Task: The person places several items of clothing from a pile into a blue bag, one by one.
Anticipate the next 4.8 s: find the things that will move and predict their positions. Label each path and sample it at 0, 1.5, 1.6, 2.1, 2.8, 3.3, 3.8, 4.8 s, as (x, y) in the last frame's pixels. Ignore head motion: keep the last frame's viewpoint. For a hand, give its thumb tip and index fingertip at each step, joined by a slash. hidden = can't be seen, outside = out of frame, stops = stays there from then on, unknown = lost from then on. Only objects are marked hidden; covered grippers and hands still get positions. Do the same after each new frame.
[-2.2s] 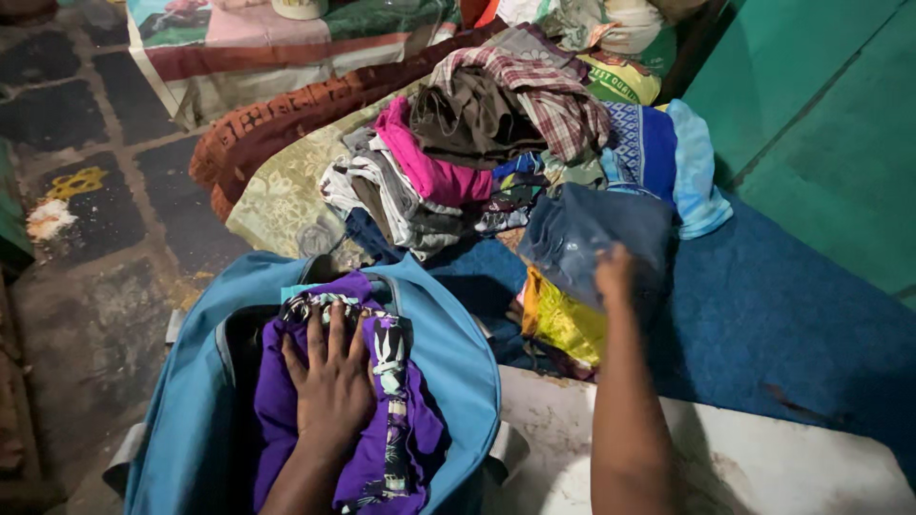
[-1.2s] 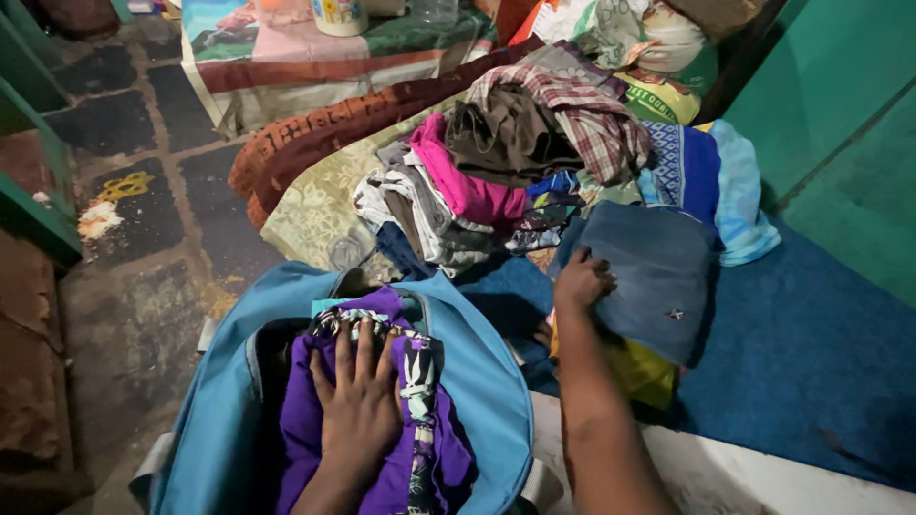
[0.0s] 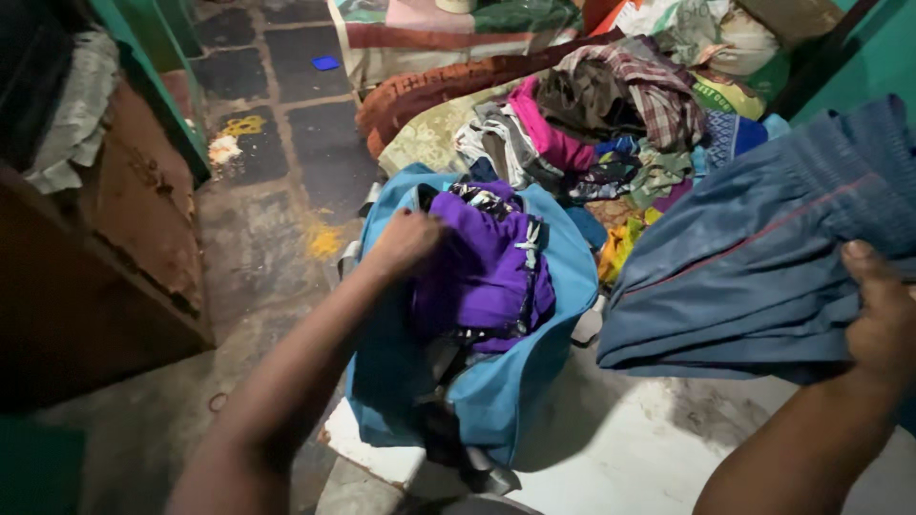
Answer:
blue-grey trousers: (759, 265) (466, 258) (467, 261) (473, 262) (474, 271) (472, 292) (474, 306) (481, 295)
blue duffel bag: (465, 315) (458, 297) (458, 296) (454, 296) (451, 289) (460, 286) (459, 293) (448, 312)
left hand: (435, 243)/(439, 231) (408, 323)/(413, 326) (409, 325)/(416, 328) (395, 310)/(386, 290) (416, 285)/(394, 279) (439, 262)/(416, 261) (461, 274)/(447, 265) (476, 304)/(473, 228)
right hand: (850, 280)/(846, 267) (430, 306)/(437, 278) (429, 313)/(437, 287) (418, 320)/(435, 314) (433, 292)/(426, 271) (419, 283)/(415, 253) (441, 273)/(431, 257) (530, 323)/(540, 322)

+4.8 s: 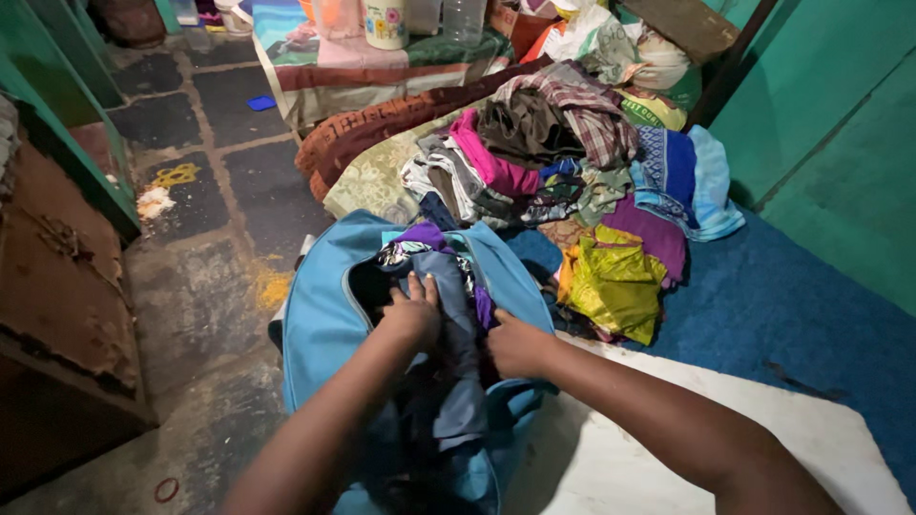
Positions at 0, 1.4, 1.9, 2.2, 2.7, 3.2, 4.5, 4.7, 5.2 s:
blue-grey trousers: (447, 351) (444, 323) (439, 307) stops
yellow-green patterned garment: (615, 282) (615, 282) (615, 282) (618, 278) (661, 272) (707, 208) (502, 350) (488, 340) (494, 405)
left hand: (443, 355)/(429, 275) (440, 335)/(436, 305) (439, 323)/(431, 287) (430, 323)/(420, 285) (430, 322)/(420, 282) (457, 355)/(441, 302) (522, 402)/(534, 397) (510, 385)/(525, 378) (534, 330)/(537, 309)
right hand: (501, 367)/(511, 364) (444, 423)/(475, 430) (587, 316)/(611, 299) (570, 314)/(603, 286) (658, 282)/(658, 292) (735, 225)/(752, 203) (551, 326)/(547, 305) (646, 293)/(640, 296) (594, 323)/(599, 315)

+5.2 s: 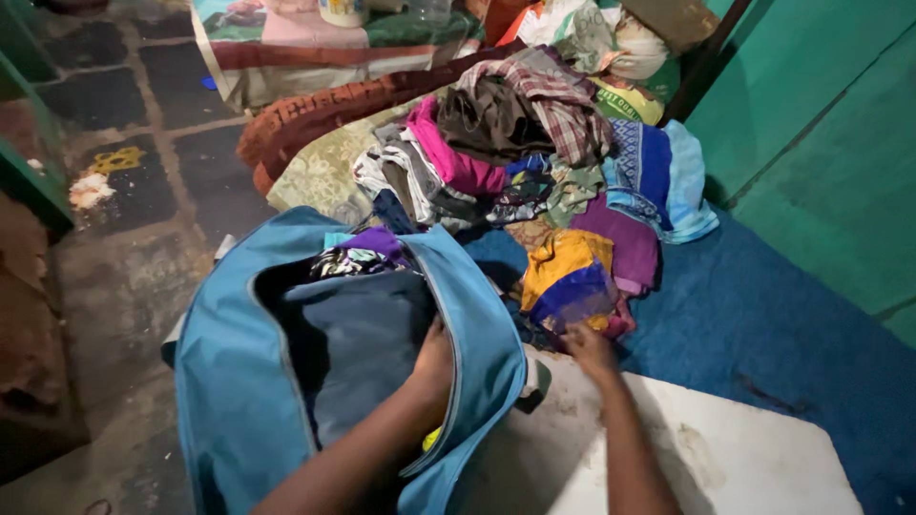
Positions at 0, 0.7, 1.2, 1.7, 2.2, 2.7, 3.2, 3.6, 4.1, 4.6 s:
yellow-green patterned garment: (432, 436) (423, 417) (415, 403) stops
orange and blue garment: (570, 279) (585, 269) (749, 241) (283, 374) (329, 415) (385, 375) (388, 325) (401, 322) (402, 323) (385, 332)
pink and white printed cloth: hidden (560, 285) (560, 285) (560, 285) (560, 285) (560, 285) (560, 285) (564, 266) (557, 269) (550, 176)
left hand: (484, 347)/(488, 324) (483, 349)/(490, 326) (311, 284)/(345, 266) (266, 316)/(289, 294) (403, 383)/(359, 312) (434, 318)/(427, 273) (449, 295)/(451, 274) (461, 284)/(457, 272) (451, 276)/(461, 269) (436, 291)/(448, 270)
right hand: (556, 331)/(563, 322) (569, 286)/(582, 287) (723, 197)/(747, 184) (405, 390)/(371, 388) (458, 396)/(444, 350) (548, 409)/(535, 366) (568, 379)/(555, 354) (547, 307)/(552, 288) (562, 267)/(572, 262) (582, 156)/(585, 135)

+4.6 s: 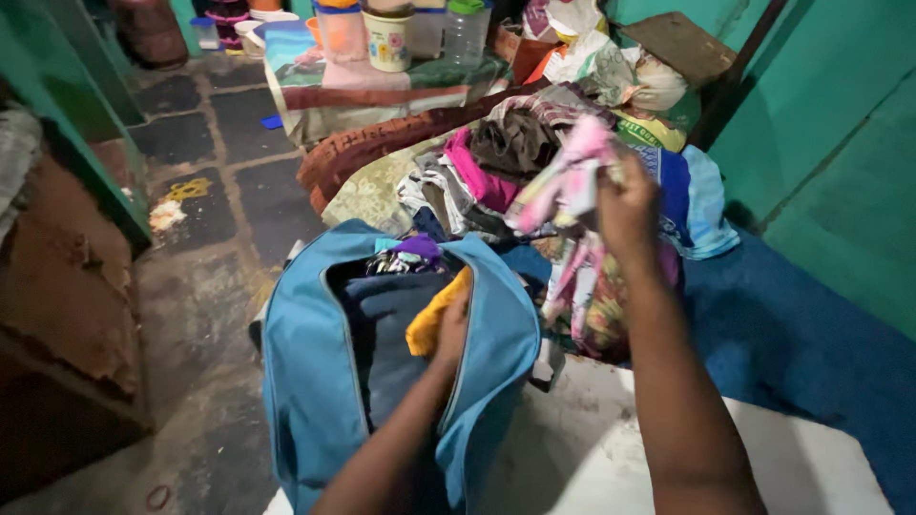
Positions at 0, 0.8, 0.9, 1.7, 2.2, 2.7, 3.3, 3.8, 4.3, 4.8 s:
orange and blue garment: (434, 315) (477, 306) stops
pink and white printed cloth: (570, 193) (444, 340) (443, 344) (467, 327) (414, 335) (448, 340) hidden hidden hidden (400, 409)
pink and yellow floral garment: (601, 315) (601, 315) (601, 315) (601, 315) (601, 315) (601, 315) (601, 315) (590, 289) (637, 315) (726, 333)
left hand: (473, 293)/(482, 277) (374, 312)/(412, 313) (392, 319)/(409, 312) (457, 301)/(474, 310) (401, 296)/(416, 276) (456, 351)/(448, 305) (511, 363)/(516, 346) (492, 342)/(494, 336) (489, 346)/(494, 337) (459, 329)/(470, 323)
right hand: (597, 177)/(599, 160) (567, 305)/(565, 298) (561, 325)/(561, 319) (589, 385)/(575, 368) (572, 378)/(562, 366) (563, 378)/(562, 366) (582, 358)/(585, 345) (595, 331)/(593, 318) (692, 288)/(678, 285) (834, 231)/(822, 210)

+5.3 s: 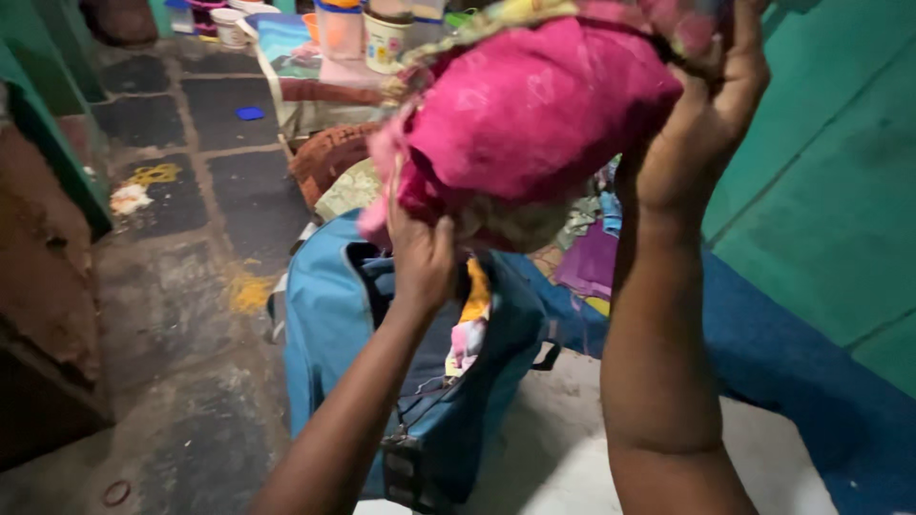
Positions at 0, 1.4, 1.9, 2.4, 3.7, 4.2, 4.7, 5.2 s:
pink and yellow floral garment: (530, 122) (480, 307) (475, 307) (473, 308) (482, 309) (490, 306) (469, 302) (474, 308)
left hand: (444, 214)/(416, 165) (447, 307)/(436, 270) (449, 308)/(438, 271) (448, 307)/(437, 271) (446, 306)/(436, 270) (444, 309)/(434, 273) (450, 311)/(444, 276) (449, 315)/(449, 287)
right hand: (685, 50)/(701, 3) (561, 316)/(558, 299) (530, 323)/(525, 323) (502, 338)/(499, 336) (584, 357)/(599, 358) (633, 286)/(656, 273) (555, 273)/(554, 254) (583, 329)/(563, 319)

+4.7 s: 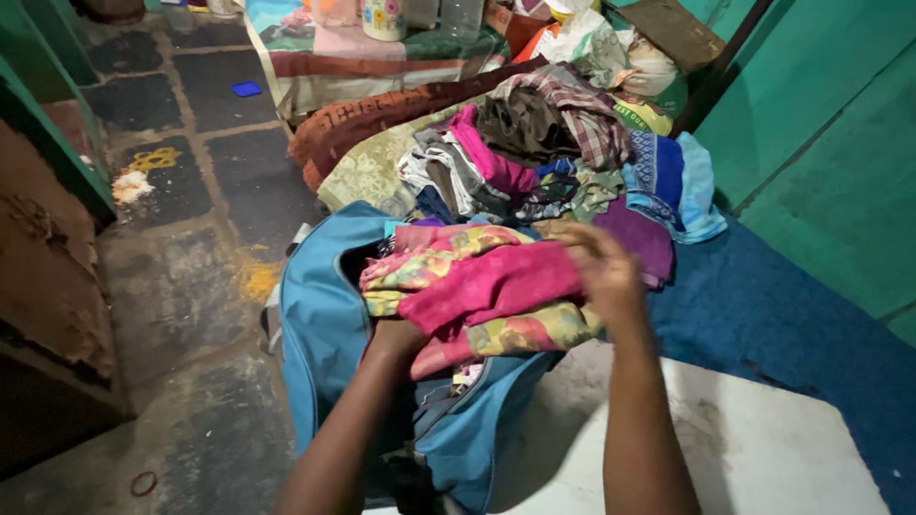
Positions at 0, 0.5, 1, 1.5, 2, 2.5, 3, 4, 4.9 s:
pink and yellow floral garment: (479, 296) (485, 297) (488, 279) (402, 291) (424, 279) (402, 286) (436, 294) (428, 360) (395, 316)
blue duffel bag: (412, 358) (412, 358) (412, 358) (412, 358) (412, 358) (416, 365) (427, 330) (425, 330) (416, 336)
left hand: (460, 297)/(453, 260) (460, 303)/(459, 272) (454, 298)/(453, 274) (442, 298)/(440, 281) (422, 300)/(424, 288) (347, 322)/(349, 321) (387, 306)/(389, 301) (398, 309)/(401, 303) (371, 387)/(397, 368)
right hand: (574, 256)/(573, 234) (604, 307)/(582, 296) (597, 263)/(608, 236) (422, 348)/(402, 270) (455, 288)/(443, 246) (423, 331)/(434, 285) (401, 369)/(386, 341) (386, 373)/(369, 327) (427, 436)/(415, 422)

